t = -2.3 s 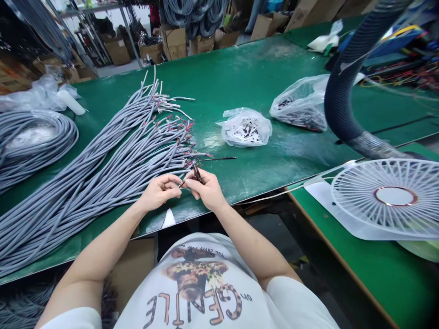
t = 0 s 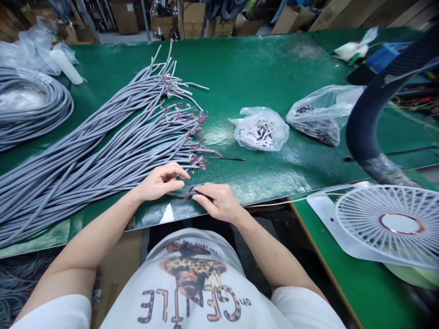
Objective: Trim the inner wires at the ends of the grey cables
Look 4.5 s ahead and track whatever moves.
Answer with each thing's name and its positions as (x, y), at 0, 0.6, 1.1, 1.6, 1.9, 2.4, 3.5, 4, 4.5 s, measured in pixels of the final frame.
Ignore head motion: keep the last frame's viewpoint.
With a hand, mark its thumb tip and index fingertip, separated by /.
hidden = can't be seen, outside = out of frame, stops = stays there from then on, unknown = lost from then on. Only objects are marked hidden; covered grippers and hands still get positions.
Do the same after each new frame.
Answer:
black thread snips: (201, 194) (211, 208) (235, 196) (335, 148) (249, 180) (221, 169) (207, 170) (217, 175) (238, 169)
grey cable: (178, 195) (183, 201) (192, 185) (186, 175) (185, 179) (189, 180) (184, 172) (180, 174) (183, 168)
left hand: (187, 186)/(189, 181) (197, 190)/(193, 192) (205, 178)/(202, 177) (192, 181)/(193, 179) (193, 182)/(195, 180) (194, 185)/(196, 183) (190, 175)/(186, 184) (182, 173)/(184, 180) (175, 158)/(173, 138)
right hand: (194, 196)/(192, 195) (193, 205)/(194, 210) (200, 188)/(201, 192) (283, 143)/(270, 142) (215, 176)/(210, 177) (201, 178)/(200, 175) (194, 170)/(191, 174) (205, 166)/(199, 165) (231, 169)/(233, 161)

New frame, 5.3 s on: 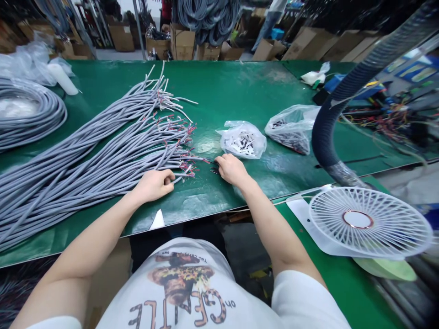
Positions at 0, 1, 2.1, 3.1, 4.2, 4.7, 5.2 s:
thin black pick tool: (215, 162) (221, 178) (201, 181) (198, 189) (193, 186) (187, 185) (189, 183)
grey cable: (174, 181) (181, 182) (183, 184) (186, 192) (182, 183) stops
left hand: (172, 185)/(175, 182) (188, 184)/(186, 185) (189, 185)/(192, 182) (191, 194)/(193, 194) (186, 185)/(189, 182) (187, 189)/(190, 185) (187, 188)/(190, 184)
right hand: (222, 166)/(216, 163) (216, 187)/(208, 185) (207, 194)/(197, 186) (200, 196)/(190, 194) (209, 196)/(200, 191) stops

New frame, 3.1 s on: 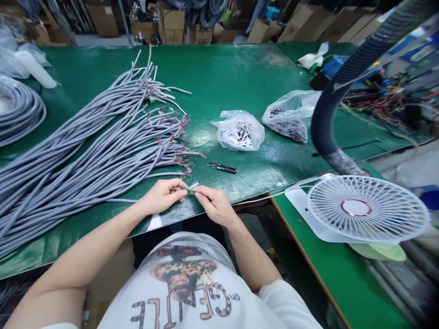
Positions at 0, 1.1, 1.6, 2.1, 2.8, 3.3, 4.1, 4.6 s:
thin black pick tool: (194, 192) (199, 188) (195, 189) (195, 187) (202, 168) (198, 184) (196, 172) (213, 185)
grey cable: (182, 190) (177, 181) (178, 185) (177, 185) (179, 187) (182, 189) (177, 178) (179, 179)
left hand: (188, 193)/(190, 192) (182, 183)/(185, 180) (183, 188)/(186, 183) (183, 187)/(186, 182) (184, 189)/(188, 186) (185, 193)/(189, 190) (179, 183)/(185, 175) (181, 183)/(185, 177)
right hand: (197, 194)/(187, 193) (206, 194)/(197, 189) (205, 196)/(196, 191) (205, 195)/(196, 189) (209, 178)/(202, 175) (192, 189)/(188, 187) (185, 185)/(186, 190) (198, 189)/(197, 195)

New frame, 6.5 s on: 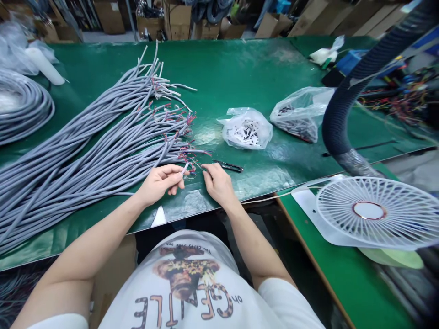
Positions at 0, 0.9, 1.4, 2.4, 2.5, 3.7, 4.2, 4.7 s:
black thread snips: (229, 166) (224, 179) (202, 183) (212, 195) (209, 197) (209, 192) (207, 172) (215, 183)
grey cable: (180, 175) (181, 175) (183, 181) (186, 187) (186, 187) (187, 189) (181, 186) (183, 186)
left hand: (185, 175)/(188, 174) (183, 175)/(185, 184) (186, 178)/(184, 191) (190, 182)/(184, 197) (191, 183)/(185, 198) (194, 192)/(190, 201) (186, 189)/(185, 193) (188, 189)/(193, 186)
right hand: (205, 172)/(200, 167) (221, 177)/(219, 176) (198, 188)/(190, 182) (203, 186)/(191, 183) (205, 188)/(191, 186) (204, 189)/(194, 191) (194, 181)/(192, 183) (197, 179)/(195, 184)

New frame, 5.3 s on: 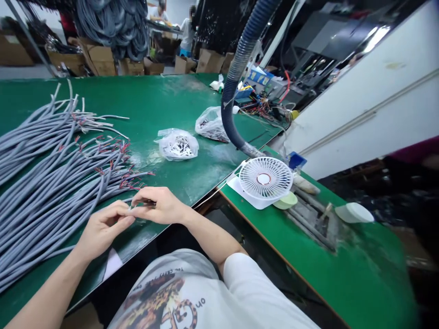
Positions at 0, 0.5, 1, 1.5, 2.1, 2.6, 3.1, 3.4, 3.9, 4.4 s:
black thread snips: (145, 203) (145, 226) (146, 222) (146, 216) (142, 224) (141, 227) (145, 203) (184, 145) (167, 174) (146, 191)
grey cable: (123, 213) (129, 219) (128, 213) (127, 225) (127, 232) (127, 232) (124, 216) (130, 214) (133, 206) (128, 207)
left hand: (132, 218)/(133, 219) (135, 221)/(130, 231) (136, 213)/(130, 222) (135, 217)/(131, 223) (135, 220)/(131, 225) (134, 218)/(131, 222) (137, 215)/(137, 219) (141, 218)/(138, 214) (135, 212)/(128, 210) (132, 211)/(130, 209)
right hand: (128, 214)/(135, 210) (135, 234)/(140, 225) (140, 224)/(140, 226) (147, 216)/(142, 220) (141, 225)/(137, 231) (139, 226)/(138, 233) (129, 210)/(139, 212) (179, 148)/(179, 150) (155, 174)/(154, 176) (129, 200)/(134, 194)

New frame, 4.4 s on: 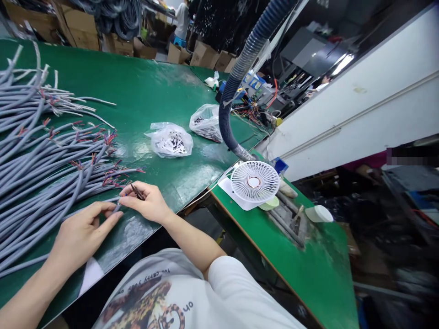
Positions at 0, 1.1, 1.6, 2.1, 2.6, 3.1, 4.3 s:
black thread snips: (137, 192) (133, 200) (136, 199) (140, 198) (140, 194) (129, 195) (133, 215)
grey cable: (114, 209) (108, 213) (114, 207) (116, 214) (112, 213) (104, 212) (112, 224)
right hand: (117, 203)/(122, 195) (114, 212)/(115, 209) unknown

